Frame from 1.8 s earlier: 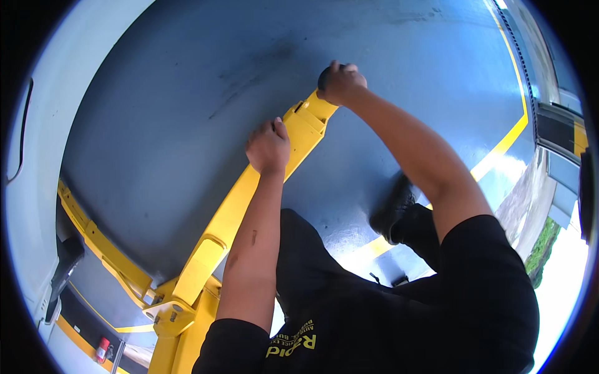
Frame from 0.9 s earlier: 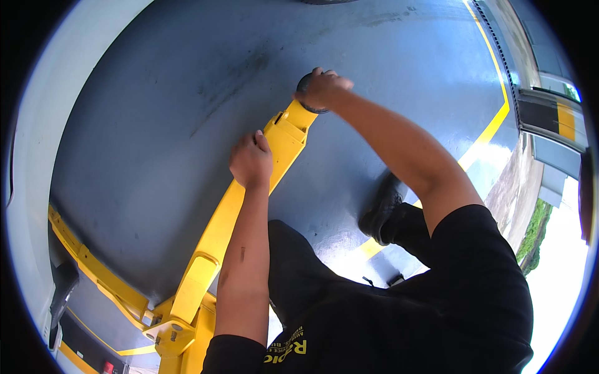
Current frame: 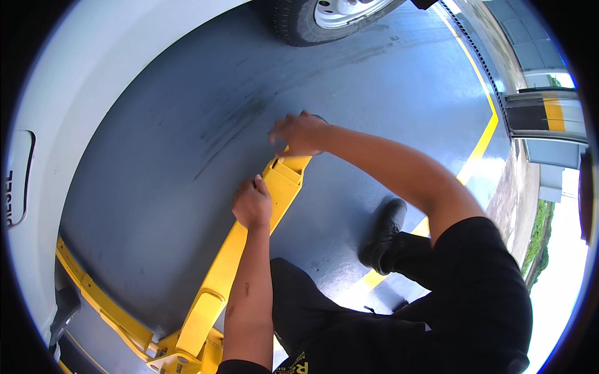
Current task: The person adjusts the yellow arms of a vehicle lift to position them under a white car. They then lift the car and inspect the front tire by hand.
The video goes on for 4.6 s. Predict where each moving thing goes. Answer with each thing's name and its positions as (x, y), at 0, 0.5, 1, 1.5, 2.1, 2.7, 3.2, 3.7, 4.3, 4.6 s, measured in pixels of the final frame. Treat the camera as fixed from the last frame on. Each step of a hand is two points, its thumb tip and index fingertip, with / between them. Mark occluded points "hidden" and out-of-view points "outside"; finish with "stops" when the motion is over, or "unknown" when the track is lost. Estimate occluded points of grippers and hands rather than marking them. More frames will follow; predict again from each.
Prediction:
long yellow telescoping lift arm: (233, 251) (232, 249) (230, 241) (231, 241) (232, 243) (230, 264) (230, 259) (230, 253) stops
right hand: (286, 157)/(271, 138) (304, 155)/(298, 136) (293, 166)/(272, 150) (290, 133)/(297, 119) (287, 127)/(283, 108) (303, 159)/(289, 155) (297, 129)/(308, 104) (303, 149)/(290, 135) (285, 127)/(291, 108) (294, 134)/(304, 99)

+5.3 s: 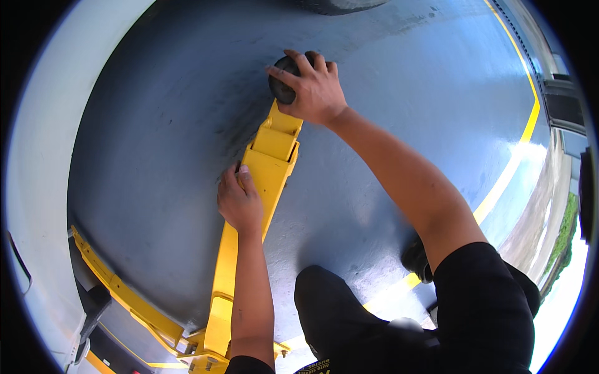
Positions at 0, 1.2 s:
long yellow telescoping lift arm: (232, 238) (217, 138)
round black rubber lift pad: (290, 79) outside
left hand: (244, 169)/(238, 167) (234, 68)/(201, 62)
right hand: (285, 100)/(269, 69) (355, 94)/(361, 80)

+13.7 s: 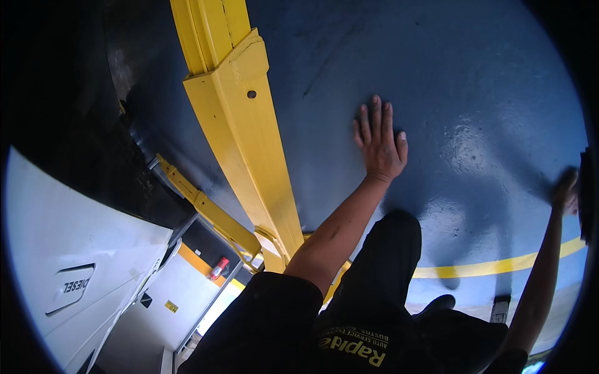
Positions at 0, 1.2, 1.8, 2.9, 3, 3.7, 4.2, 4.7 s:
yellow telescoping lift arm: (211, 210) (211, 210) hidden (218, 217) (218, 216) (216, 209) (210, 189) (209, 191)
left hand: (401, 131)/(384, 103) (358, 354)/(362, 351) (361, 357)/(364, 354) (241, 220)/(236, 219) (241, 219)/(236, 218) (221, 201)/(218, 201) (223, 202)/(219, 202) unknown

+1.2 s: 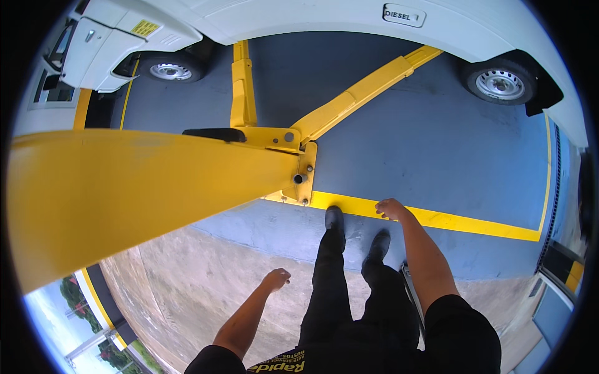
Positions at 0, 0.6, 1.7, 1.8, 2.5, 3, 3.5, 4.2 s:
yellow telescoping lift arm: (242, 86) hidden (246, 83) (249, 82) (254, 78) (257, 68) stops
left hand: (293, 273)/(291, 276) (255, 313)/(254, 315) (203, 119)/(198, 115) (204, 118)/(198, 115) (208, 92)/(203, 91) (207, 94)/(201, 92) unknown
right hand: (377, 205)/(376, 206) (253, 247)/(264, 246) (244, 82)/(252, 69) (245, 78)/(255, 65) (250, 66)/(266, 57) (248, 49)/(261, 40) (247, 49)/(260, 41) (246, 57)/(257, 43)

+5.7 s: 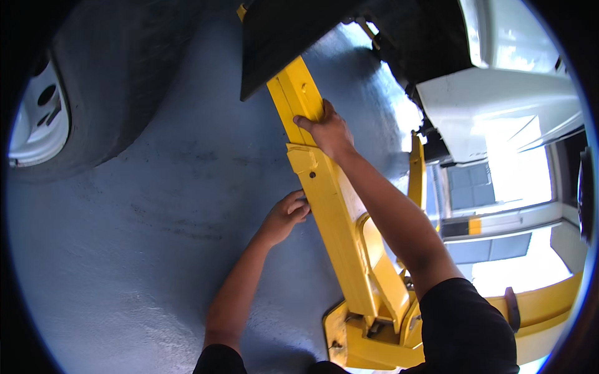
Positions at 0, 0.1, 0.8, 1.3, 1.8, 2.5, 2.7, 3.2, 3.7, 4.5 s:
yellow telescoping lift arm: (323, 178) (316, 177) (297, 180) (304, 181) (316, 174) stops
left hand: (311, 207)/(307, 191) (295, 210)/(288, 192) (225, 225)/(226, 198) stops
right hand: (300, 121)/(329, 103) (296, 121)/(325, 106) (289, 99)/(306, 96) (292, 109)/(314, 99) (286, 102)/(312, 98) (295, 105)/(305, 99) (296, 105)/(305, 98) (286, 106)/(309, 98) (287, 107)/(309, 99) (280, 113)/(303, 106)

